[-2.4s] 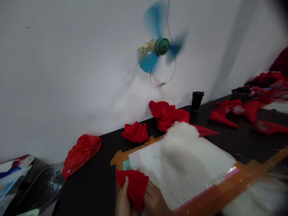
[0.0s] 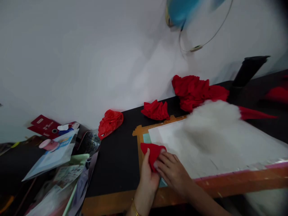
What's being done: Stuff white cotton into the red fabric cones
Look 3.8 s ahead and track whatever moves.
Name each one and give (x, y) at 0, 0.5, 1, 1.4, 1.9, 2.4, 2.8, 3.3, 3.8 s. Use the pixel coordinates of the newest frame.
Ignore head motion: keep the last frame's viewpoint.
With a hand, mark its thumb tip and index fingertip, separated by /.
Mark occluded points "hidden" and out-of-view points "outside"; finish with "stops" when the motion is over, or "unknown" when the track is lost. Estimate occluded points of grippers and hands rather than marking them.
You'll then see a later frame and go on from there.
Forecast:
red fabric cone: (153, 154) (156, 154) (153, 153) (159, 155) (157, 153) (159, 158) (159, 158) (163, 155) (165, 156)
tuft of white cotton: (158, 162) (161, 164) (159, 158) hidden hidden hidden (164, 174) (164, 165) (164, 163)
left hand: (151, 150)/(157, 148) (154, 150)/(159, 150) (152, 149)/(158, 150) (157, 151)/(161, 150) (156, 152)/(158, 149) (158, 157)/(162, 155) (158, 155)/(162, 153) (165, 166)/(155, 154) (162, 164)/(158, 155)
right hand: (160, 165)/(156, 163) (163, 161)/(161, 159) (167, 167)/(160, 162) (164, 163)/(158, 162) (163, 172)/(156, 167) (172, 164)/(165, 163) (171, 168)/(167, 152) (172, 161)/(167, 153) (171, 159)/(167, 151)

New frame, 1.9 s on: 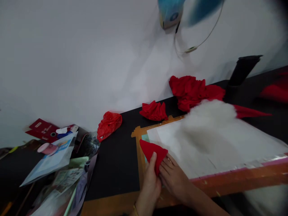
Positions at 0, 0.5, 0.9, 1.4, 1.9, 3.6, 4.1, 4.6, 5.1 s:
red fabric cone: (155, 154) (157, 158) (157, 158) (161, 156) (163, 156) (158, 156) (208, 148) hidden hidden
tuft of white cotton: hidden hidden (163, 174) (163, 165) (163, 163) (163, 166) (207, 160) hidden hidden
left hand: (155, 152)/(156, 149) (156, 157)/(161, 155) (157, 156)/(161, 154) (164, 167)/(154, 154) (161, 164)/(156, 155) (158, 151)/(160, 151) unknown
right hand: (162, 172)/(155, 168) (170, 164)/(163, 163) (169, 168)/(165, 152) (171, 161)/(165, 153) (170, 159)/(166, 151) (173, 171)/(169, 159) (221, 155)/(224, 159) (259, 114)/(258, 111) (164, 116)/(162, 114)

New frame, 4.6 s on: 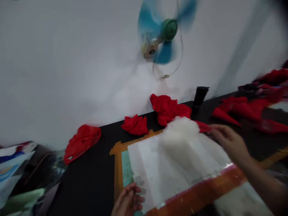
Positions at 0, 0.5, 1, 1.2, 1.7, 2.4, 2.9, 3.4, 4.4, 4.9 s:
red fabric cone: hidden hidden hidden (141, 126) (136, 172) (135, 176) (130, 177) (130, 177) (136, 180) (134, 174)
tuft of white cotton: hidden hidden hidden hidden hidden hidden (153, 171) (159, 167) (163, 171) (141, 188)
right hand: (209, 130)/(209, 128) (145, 131)/(143, 129) (143, 130)/(142, 127) (142, 123)/(141, 124) (135, 167)/(133, 168) (178, 164)/(167, 160) (160, 173)/(153, 163) (164, 162)/(159, 163) (164, 174)/(163, 172) (144, 188)/(140, 185)

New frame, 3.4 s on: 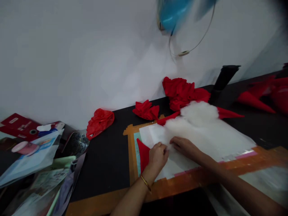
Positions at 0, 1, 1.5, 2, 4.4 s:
red fabric cone: (144, 154) (148, 156) (147, 151) (150, 151) (147, 157)
tuft of white cotton: (170, 148) (174, 151) (154, 163) hidden hidden
left hand: (166, 151)/(168, 153) (147, 172)/(149, 162) (145, 156)/(149, 159) (153, 167)/(151, 158) (141, 142)/(136, 139)
right hand: (175, 144)/(170, 144) (175, 154)/(174, 152) (156, 163)/(153, 161) unknown

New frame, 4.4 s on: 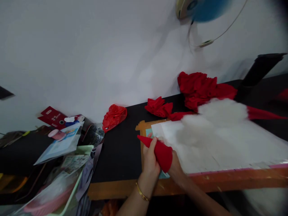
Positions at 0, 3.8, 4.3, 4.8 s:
red fabric cone: (160, 152) (171, 176) (169, 179) (166, 165)
left hand: (155, 137)/(149, 134) (169, 162)/(165, 147) (163, 153)/(166, 156) (158, 141)/(158, 144)
right hand: (157, 149)/(154, 150) (159, 162)/(150, 154) unknown

